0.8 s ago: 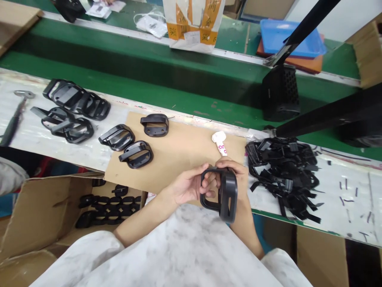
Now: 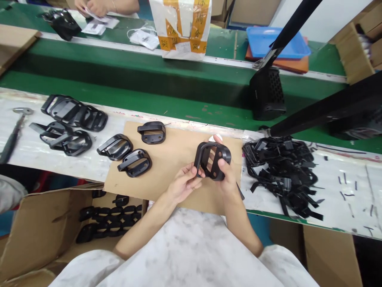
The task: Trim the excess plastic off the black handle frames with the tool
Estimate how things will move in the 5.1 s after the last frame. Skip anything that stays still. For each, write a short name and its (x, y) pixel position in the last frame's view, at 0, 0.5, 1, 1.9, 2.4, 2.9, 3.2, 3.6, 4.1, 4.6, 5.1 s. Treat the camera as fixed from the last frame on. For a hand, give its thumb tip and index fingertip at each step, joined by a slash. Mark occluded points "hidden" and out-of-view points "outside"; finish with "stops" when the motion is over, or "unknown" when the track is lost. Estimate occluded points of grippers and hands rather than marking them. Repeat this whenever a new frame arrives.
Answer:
black plastic handle frame: (213, 160) (210, 159) (195, 135) (197, 139) (196, 140) (190, 141) (193, 156) (208, 162) (200, 142) stops
hammer with white-wrapped head: (213, 140) (213, 140) (222, 156) (213, 157) (208, 161) (218, 164) (229, 167) (226, 161) (220, 161) (216, 159) (215, 161)
left hand: (198, 168)/(200, 174) (191, 154)/(198, 163) (190, 126)/(184, 137) (193, 129)/(190, 142) (193, 130)/(189, 142) (176, 120)/(177, 140) (172, 123)/(177, 151) (195, 149)/(199, 146) (195, 133)/(191, 143) (197, 134)/(191, 146) (197, 135)/(192, 146)
right hand: (220, 157)/(214, 139) (202, 167)/(213, 138) (223, 167)/(225, 159) (214, 164)/(210, 165) (211, 167)/(207, 168) unknown

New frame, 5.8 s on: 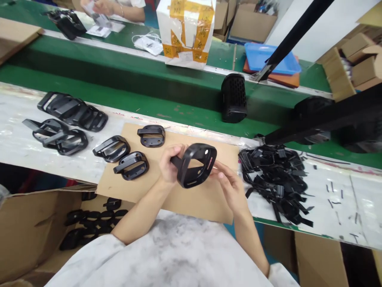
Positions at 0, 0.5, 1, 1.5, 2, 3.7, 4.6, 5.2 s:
black plastic handle frame: (195, 165) (210, 188) (208, 187) (215, 185) (216, 183) (13, 141) stops
black plastic handle frame: (133, 166) (133, 166) (133, 166) (133, 166) (133, 166) (133, 166) (173, 155) (198, 167)
thin black strip: hidden hidden hidden hidden hidden hidden (274, 147) (209, 177)
left hand: (180, 141)/(173, 161) (199, 182)/(200, 161) (193, 168)/(191, 188) (193, 173)/(195, 188) (192, 174)/(192, 185) (39, 137)/(34, 136) (168, 144)/(172, 147) (197, 157)/(202, 156)
right hand: (216, 172)/(212, 161) (212, 168)/(212, 163) (209, 168)/(203, 164) (214, 162)/(209, 159) (216, 162)/(210, 158) (201, 172)/(195, 172) (280, 148)/(272, 144) (227, 160)/(222, 157)

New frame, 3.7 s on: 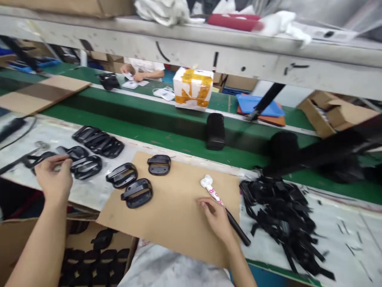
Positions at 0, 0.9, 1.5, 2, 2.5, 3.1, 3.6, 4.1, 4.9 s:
black plastic handle frame: (138, 193) (179, 183) (202, 196) (209, 201) (207, 202) (207, 201) (210, 207) (217, 196) (194, 181)
thin black strip: hidden (270, 179) (212, 207) (204, 199) (203, 200) hidden hidden hidden hidden
left hand: (71, 162)/(68, 161) (175, 172)/(178, 175) (200, 186)/(205, 185) (202, 188)/(207, 188) (201, 190)/(204, 187) (198, 190)/(199, 197) (198, 190)/(198, 202) (202, 200)/(205, 207) (189, 167)/(184, 180)
right hand: (203, 202)/(198, 202) (276, 181)/(268, 177) (227, 190)/(223, 187) (219, 190)/(213, 181) (218, 189)/(212, 179) (204, 204)/(211, 181) (211, 207)/(210, 188) (224, 192)/(223, 176) (207, 203)/(213, 186)

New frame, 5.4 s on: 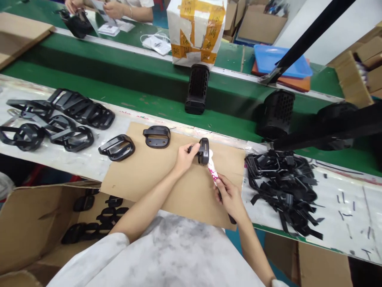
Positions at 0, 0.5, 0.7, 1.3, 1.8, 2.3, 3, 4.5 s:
black plastic handle frame: (202, 151) (200, 152) (199, 153) (191, 157) (203, 164) (201, 150) (201, 153) (211, 193)
hammer with white-wrapped head: (215, 177) (218, 171) (211, 174) (232, 174) (220, 176) (222, 169) (215, 174) (211, 154)
left hand: (200, 143)/(192, 155) (199, 144)/(191, 156) (199, 144)/(191, 156) (182, 133)/(179, 154) (191, 148)/(198, 150) (199, 142)/(191, 152) (200, 145)/(191, 155) (195, 178)/(197, 194)
right hand: (217, 178)/(212, 175) (217, 176)/(216, 186) (216, 176)/(215, 187) (220, 182)/(225, 180) (209, 180)/(211, 182) (224, 170)/(220, 174) (215, 174)/(214, 183) (210, 171)/(206, 163)

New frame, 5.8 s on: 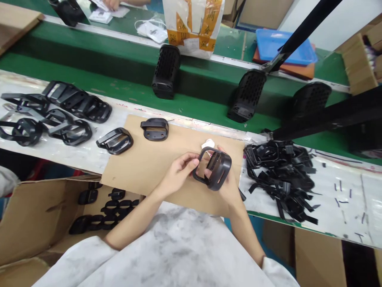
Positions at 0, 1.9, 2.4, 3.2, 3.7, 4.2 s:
black plastic handle frame: (213, 168) (31, 114) (29, 104) stops
black plastic handle frame: (116, 141) (116, 141) (116, 143) (178, 157) (185, 167) (184, 167)
thin black strip: hidden hidden hidden (250, 154) (247, 152) (231, 159)
left hand: (199, 159)/(201, 161) (13, 94)/(11, 95) (116, 142)/(113, 138) (177, 158)/(183, 154) (183, 162)/(188, 160) (183, 164)/(186, 162)
right hand: (205, 169)/(216, 147) (203, 169)/(202, 167) (202, 168)/(199, 168) (256, 164)/(250, 158) (252, 155)/(252, 152) (242, 146)/(247, 150)

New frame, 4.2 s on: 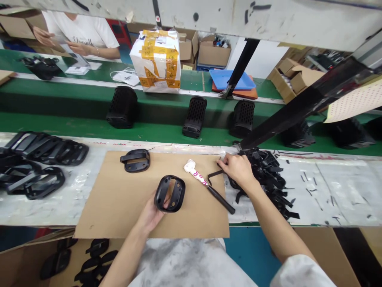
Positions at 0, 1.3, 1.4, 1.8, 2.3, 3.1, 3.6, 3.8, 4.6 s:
black plastic handle frame: (170, 194) (186, 190) (187, 190) (190, 191) (189, 187) (189, 193) (193, 192) (192, 192) (200, 181)
thin black strip: (214, 174) (186, 191) (186, 191) (186, 190) hidden hidden hidden hidden hidden
left hand: (167, 191)/(171, 188) (178, 184)/(181, 182) (178, 184)/(182, 182) (181, 183)/(186, 184) (183, 181)/(184, 175) (178, 178)/(181, 187) (178, 177)/(180, 188) (179, 177)/(180, 189) (185, 187)/(189, 194)
right hand: (219, 160)/(225, 163) (192, 177)/(189, 180) (191, 178)/(189, 180) (190, 177)/(188, 175) unknown

